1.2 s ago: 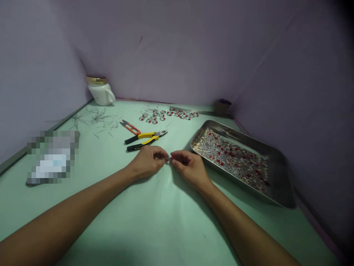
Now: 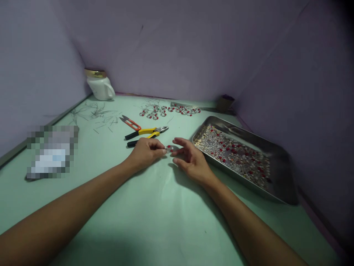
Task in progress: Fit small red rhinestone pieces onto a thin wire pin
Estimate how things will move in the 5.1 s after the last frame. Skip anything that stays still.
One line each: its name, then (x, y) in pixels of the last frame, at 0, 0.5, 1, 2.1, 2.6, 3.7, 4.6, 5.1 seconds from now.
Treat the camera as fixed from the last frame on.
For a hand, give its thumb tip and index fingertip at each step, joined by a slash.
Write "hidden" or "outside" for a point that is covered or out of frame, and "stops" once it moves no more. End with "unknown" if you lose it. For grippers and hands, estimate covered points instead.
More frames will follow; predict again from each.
small wire with red and white beads: (169, 149) (172, 153) (171, 154) (169, 157) (168, 151) (171, 158) (169, 161) (170, 162)
left hand: (166, 152)/(165, 153) (171, 153)/(170, 152) (168, 158)/(169, 157) (164, 159)/(167, 160) (167, 153)/(166, 157) (167, 159)/(168, 159) (165, 167)/(166, 164) (164, 165)/(169, 165)
right hand: (173, 159)/(174, 141) (172, 153)/(173, 150) (170, 158)/(170, 149) (172, 162)/(172, 149) (171, 158)/(174, 144) (168, 161)/(171, 149) (171, 166)/(168, 153) (171, 164)/(172, 154)

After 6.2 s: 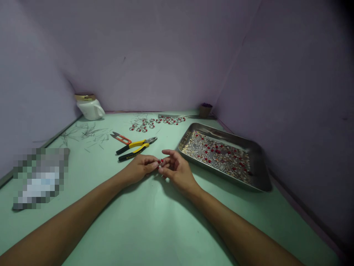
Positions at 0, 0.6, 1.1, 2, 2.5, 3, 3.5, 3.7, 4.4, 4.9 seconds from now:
left hand: (160, 164)/(158, 171) (160, 166)/(159, 168) (160, 168)/(159, 170) (159, 160)/(152, 170) (159, 159)/(156, 168) (158, 164)/(158, 162) (157, 162)/(157, 163) stops
right hand: (158, 170)/(162, 153) (162, 164)/(165, 152) (162, 164)/(169, 155) (163, 162)/(162, 156) (161, 162)/(161, 158) (161, 162)/(162, 159) (160, 163)/(160, 159) (159, 165)/(160, 161) (160, 163)/(160, 162) (159, 168)/(160, 163)

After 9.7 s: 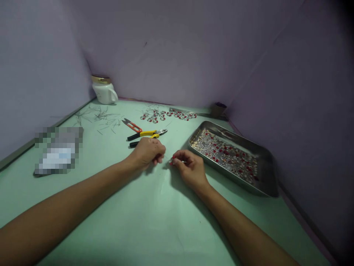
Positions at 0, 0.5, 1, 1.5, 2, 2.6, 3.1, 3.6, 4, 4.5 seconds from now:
small wire with red and white beads: (173, 161) (173, 155) (173, 155) (174, 155) (170, 162) (165, 170) (166, 170) (164, 174) (171, 163) (168, 166)
left hand: (163, 152)/(162, 153) (172, 159)/(173, 157) (171, 158)/(172, 156) (173, 159)/(173, 157) (169, 159)/(168, 160) (164, 169)/(155, 170) (165, 167)/(158, 168) (161, 172)/(160, 176) (163, 159)/(163, 161) (165, 162)/(167, 166)
right hand: (174, 158)/(173, 157) (175, 156)/(176, 152) (177, 155)/(175, 154) (177, 156)/(177, 154) (173, 160)/(170, 159) (170, 171)/(164, 168) (171, 169)/(165, 166) (167, 171)/(162, 171) (171, 162)/(170, 160) (169, 163)/(169, 162)

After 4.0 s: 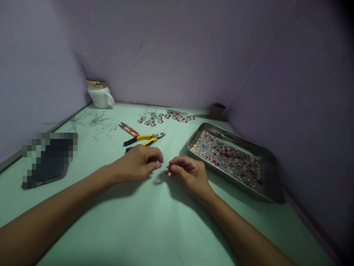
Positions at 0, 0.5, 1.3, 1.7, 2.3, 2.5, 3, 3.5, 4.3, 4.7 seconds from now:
small wire with red and white beads: (168, 170) (165, 173) (162, 179) (159, 187) (164, 172) (165, 171) (164, 170) (163, 170) (162, 176) (163, 169)
left hand: (160, 165)/(160, 167) (162, 169)/(164, 173) (160, 178)/(161, 177) (152, 182)/(155, 182) (164, 172)/(162, 172) (165, 170)/(163, 170) (161, 168)/(162, 171) (158, 167)/(160, 171) (159, 173)/(160, 176) (160, 167)/(162, 169)
right hand: (169, 168)/(167, 167) (167, 170)/(167, 168) (164, 177)/(163, 178) (162, 184)/(158, 189) (169, 171)/(165, 171) (169, 169)/(166, 169) (170, 170)/(164, 170) (169, 170)/(164, 171) (167, 178)/(162, 183) (170, 172)/(163, 172)

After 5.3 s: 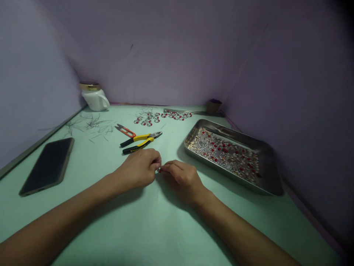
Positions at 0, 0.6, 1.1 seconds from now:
small wire with red and white beads: (159, 170) (168, 165) (166, 162)
left hand: (156, 165)/(157, 170) (161, 163)/(165, 164) (160, 162)/(165, 161)
right hand: (166, 172)/(160, 174) (171, 167)/(164, 169) (169, 162)/(165, 162)

